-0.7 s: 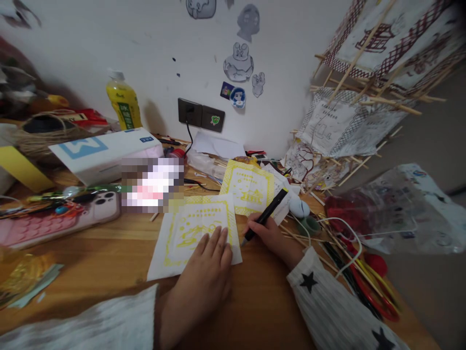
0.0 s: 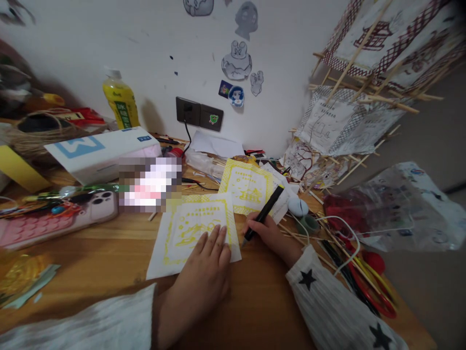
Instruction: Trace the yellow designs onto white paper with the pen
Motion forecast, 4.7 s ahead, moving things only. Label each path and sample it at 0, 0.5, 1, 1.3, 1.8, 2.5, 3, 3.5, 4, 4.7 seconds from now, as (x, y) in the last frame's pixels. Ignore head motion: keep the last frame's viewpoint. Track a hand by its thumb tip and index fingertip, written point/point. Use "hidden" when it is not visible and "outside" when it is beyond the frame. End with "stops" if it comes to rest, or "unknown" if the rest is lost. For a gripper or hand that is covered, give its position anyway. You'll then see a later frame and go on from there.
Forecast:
black pen: (264, 214) (260, 218) (262, 217) (261, 218) (262, 217) (260, 218) (259, 218) (259, 223) (273, 208) (274, 206)
white paper sheet with yellow design: (194, 233) (194, 233) (194, 233) (194, 233) (194, 233) (194, 233) (194, 233) (194, 233) (196, 230) (205, 260)
left hand: (228, 273)/(228, 246) (226, 270)/(229, 244) (225, 271)/(228, 244) (227, 271)/(229, 244) (227, 270)/(228, 243) (221, 268)/(228, 239) (219, 268)/(228, 240) (217, 267)/(233, 233) (216, 270)/(230, 236) (239, 289)/(238, 265)
right hand: (244, 222)/(246, 232) (241, 224)/(241, 232) (242, 223)/(243, 233) (240, 226)/(243, 234) (242, 224)/(243, 233) (242, 226)/(242, 235) (241, 230)/(244, 240) (238, 234)/(237, 238) (257, 206)/(252, 216) (258, 201)/(251, 209)

